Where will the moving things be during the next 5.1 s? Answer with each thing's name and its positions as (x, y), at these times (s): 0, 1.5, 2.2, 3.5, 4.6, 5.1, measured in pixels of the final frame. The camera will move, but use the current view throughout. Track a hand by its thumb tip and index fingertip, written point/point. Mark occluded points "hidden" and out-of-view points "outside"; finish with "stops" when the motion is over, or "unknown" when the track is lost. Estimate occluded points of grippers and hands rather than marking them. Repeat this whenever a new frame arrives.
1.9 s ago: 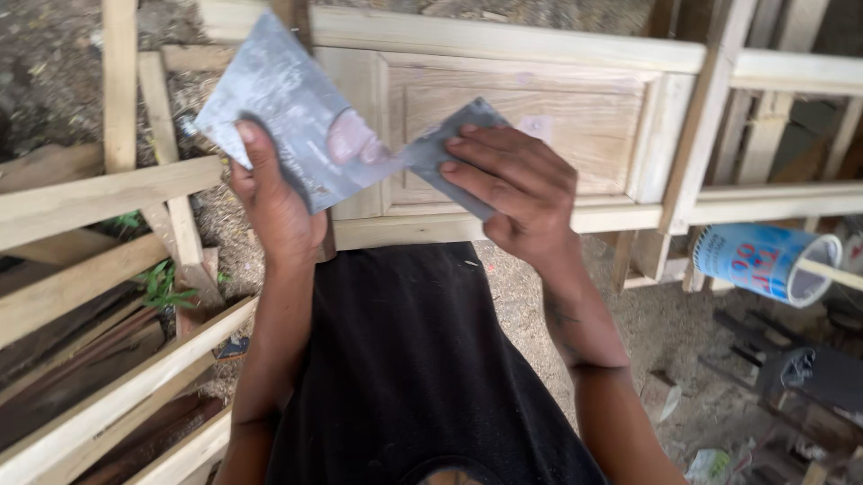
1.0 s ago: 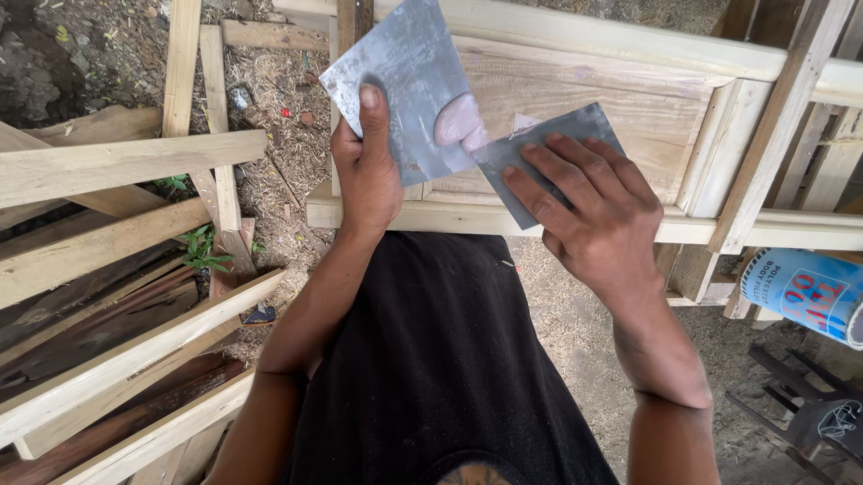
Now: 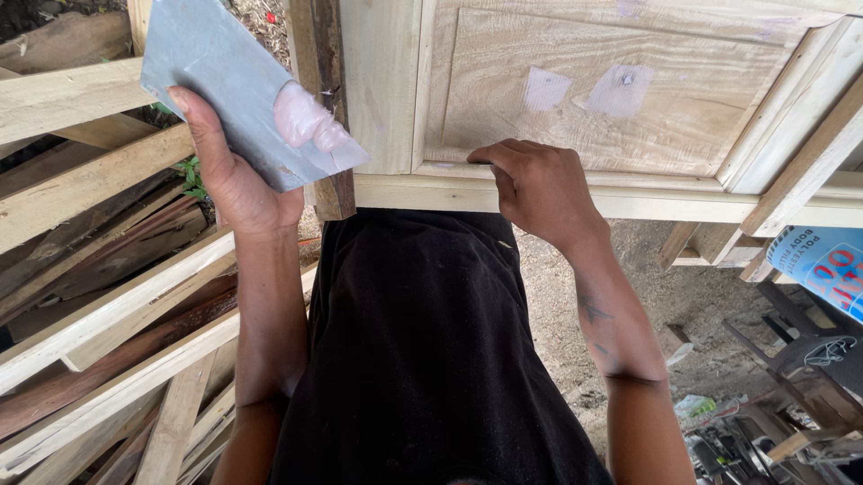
large metal scraper with pink putty: (243, 92) (265, 89) (252, 102) (286, 99) (387, 117) (392, 126)
small gray metal scraper: (483, 164) (470, 157) (555, 146) (612, 139) (640, 177) (613, 158)
left hand: (176, 112)/(205, 58) (203, 94)/(235, 56) (189, 112)/(218, 66) (226, 105)/(258, 63) (349, 129)/(357, 89) (356, 134)/(359, 97)
right hand: (502, 171)/(476, 160) (507, 169)/(471, 158) (569, 146)/(551, 136) (623, 140)/(602, 132) (672, 181)/(637, 180) (628, 159)/(606, 153)

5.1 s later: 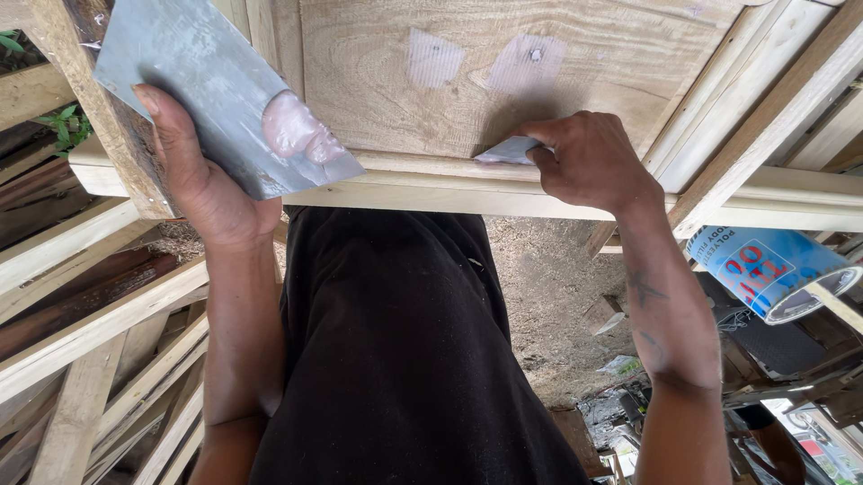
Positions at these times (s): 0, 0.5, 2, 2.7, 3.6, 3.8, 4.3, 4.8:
large metal scraper with pink putty: (224, 100) (241, 96) (600, 143) (386, 111) (506, 129) (536, 115) (468, 100) (397, 105)
small gray metal scraper: (523, 150) (683, 174) (634, 281) (629, 171) (713, 271) (625, 284) (646, 237) (623, 169)
left hand: (146, 112)/(177, 55) (175, 113)/(205, 58) (554, 160)/(550, 181) (329, 114)/(358, 65) (435, 153)/(485, 114) (478, 132)/(501, 151) (400, 126)/(446, 80) (327, 111)/(371, 56)
right hand: (539, 152)/(516, 144) (696, 177)/(677, 160) (616, 298)/(602, 294) (643, 171)/(621, 158) (665, 310)/(696, 284) (590, 305)/(579, 315) (660, 257)/(642, 244) (633, 174)/(610, 160)

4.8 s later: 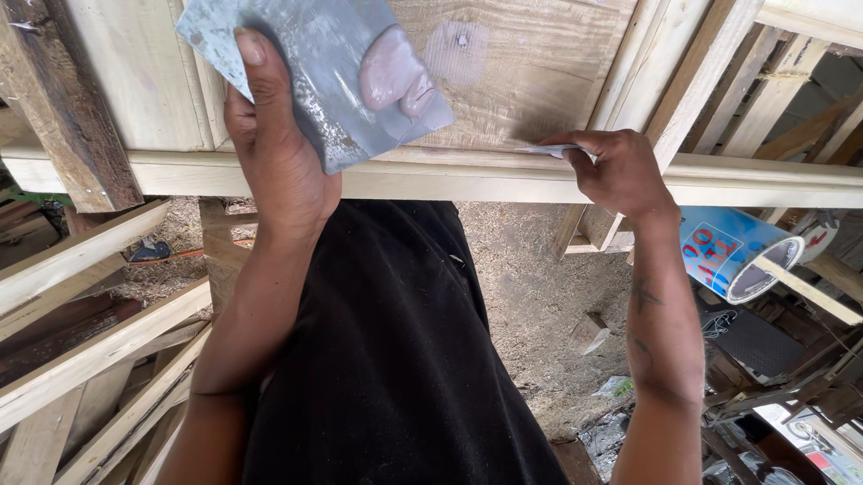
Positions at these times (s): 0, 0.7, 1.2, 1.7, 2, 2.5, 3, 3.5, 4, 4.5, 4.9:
large metal scraper with pink putty: (317, 65) (285, 65) (281, 58) (361, 73) (390, 116) (416, 209) (398, 254) (367, 244) (356, 245) (370, 242) (368, 255)
small gray metal scraper: (558, 150) (581, 145) (568, 150) (674, 145) (664, 154) (541, 275) (629, 212) (643, 67) (660, 59) (630, 60) (688, 59)
left hand: (244, 62)/(290, 22) (220, 59)/(259, 27) (219, 59)/(260, 26) (307, 71)/(352, 70) (336, 119)/(382, 106) (379, 224)/(409, 231) (370, 289)/(405, 268) (349, 284)/(353, 245) (334, 279)/(344, 242) (350, 276)/(362, 244) (353, 285)/(368, 253)
right hand: (568, 154)/(545, 142) (586, 148)/(566, 142) (581, 156)/(559, 152) (681, 148)/(685, 131) (656, 160)/(661, 158) (545, 284)/(514, 303) (638, 231)/(604, 239) (677, 74)/(628, 87) (697, 70)/(649, 90) (664, 59)/(616, 83) (724, 38)/(679, 77)

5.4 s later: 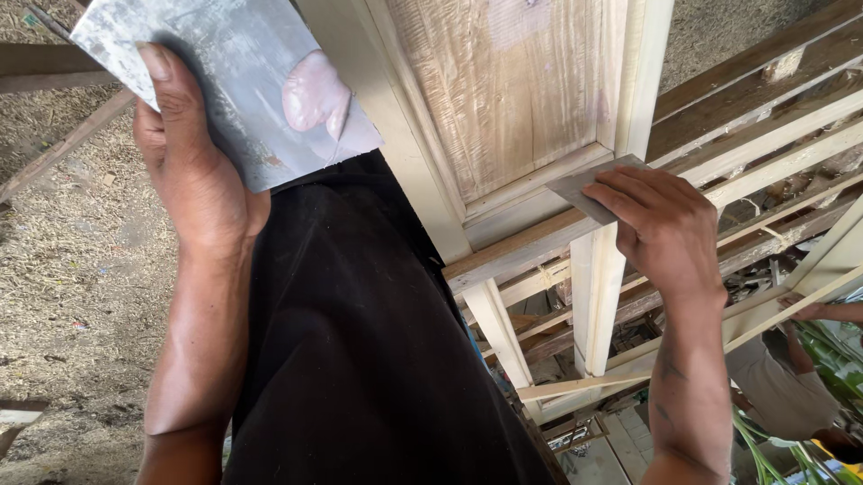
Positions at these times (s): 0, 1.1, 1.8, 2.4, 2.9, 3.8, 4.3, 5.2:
large metal scraper with pink putty: (229, 74) (231, 85) (231, 73) (231, 58) (226, 67) (271, 106) (250, 115) (449, 157)
small gray metal scraper: (600, 187) (560, 211) (553, 214) (543, 194) (539, 187) (560, 178) (555, 173) (564, 244)
left hand: (156, 82)/(214, 49) (144, 84)/(209, 64) (138, 58)/(205, 57) (152, 62)/(202, 16) (141, 66)/(216, 56) (191, 105)/(252, 89) (155, 112)/(217, 114) (415, 164)/(445, 163)
right hand: (627, 195)/(591, 194) (579, 228)/(541, 219) (578, 216)/(538, 213) (556, 215)/(524, 198) (560, 198)/(517, 192) (581, 190)/(543, 181) (581, 183)/(544, 175) (540, 262)/(535, 261)

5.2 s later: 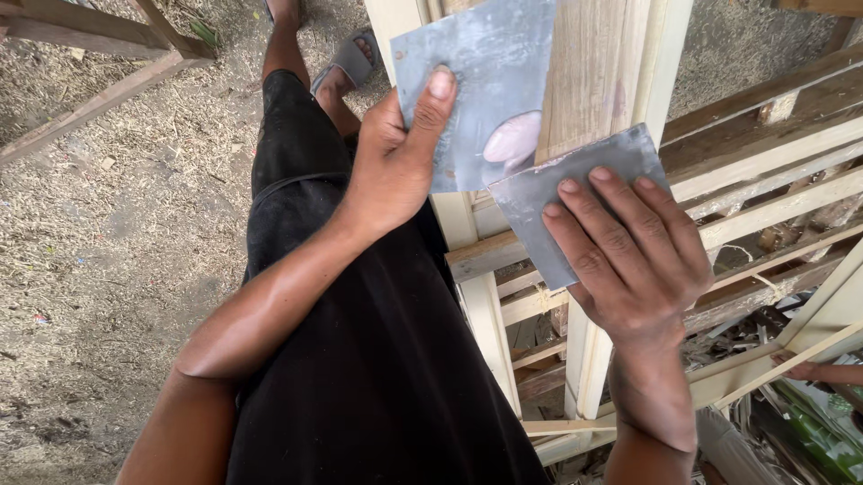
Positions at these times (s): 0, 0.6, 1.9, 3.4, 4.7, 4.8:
large metal scraper with pink putty: (475, 92) (412, 103) (351, 140) (360, 127) (355, 137) (351, 136)
small gray metal scraper: (583, 202) (547, 181) (530, 180) (572, 184) (558, 158) (560, 159)
left hand: (441, 87)/(467, 107) (359, 76)/(380, 119) (306, 131)/(346, 120) (316, 117)/(354, 109) (312, 134)/(348, 124) (306, 126)/(344, 130)
right hand: (555, 224)/(550, 219) (570, 184)/(538, 175) (564, 176)/(521, 180) (588, 197)/(556, 187) (600, 148)/(556, 152) (601, 150)/(556, 153)

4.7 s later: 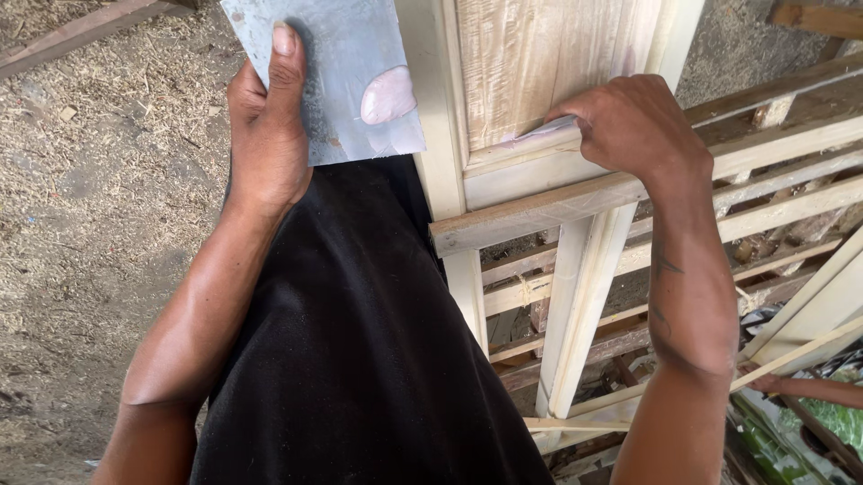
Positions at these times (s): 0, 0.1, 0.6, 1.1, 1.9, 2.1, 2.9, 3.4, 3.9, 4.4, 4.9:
large metal scraper with pink putty: (334, 65) (331, 65) (333, 79) (362, 88) (424, 115) (414, 91) (350, 71) (345, 78) (316, 85) (324, 86) (314, 85)
small gray metal scraper: (556, 129) (558, 130) (558, 136) (695, 179) (559, 187) (619, 208) (549, 134) (540, 145) (521, 137) (518, 158) (518, 147)
left hand: (282, 49)/(328, 53) (276, 40)/(323, 61) (280, 55)/(327, 60) (314, 64)/(356, 64) (337, 118)/(403, 85) (346, 84)/(389, 99) (276, 58)/(324, 66) (283, 69)/(334, 64) (248, 71)/(305, 66) (257, 71)/(314, 72) (247, 73)/(303, 63)
right hand: (601, 121)/(554, 123) (602, 123)/(555, 124) (605, 136)/(555, 136) (717, 188)/(705, 162) (566, 207)/(566, 195) (618, 215)/(632, 205) (577, 136)/(544, 129) (592, 149)/(534, 152) (566, 142)/(519, 135) (550, 169)/(507, 167) (545, 159)/(507, 150)

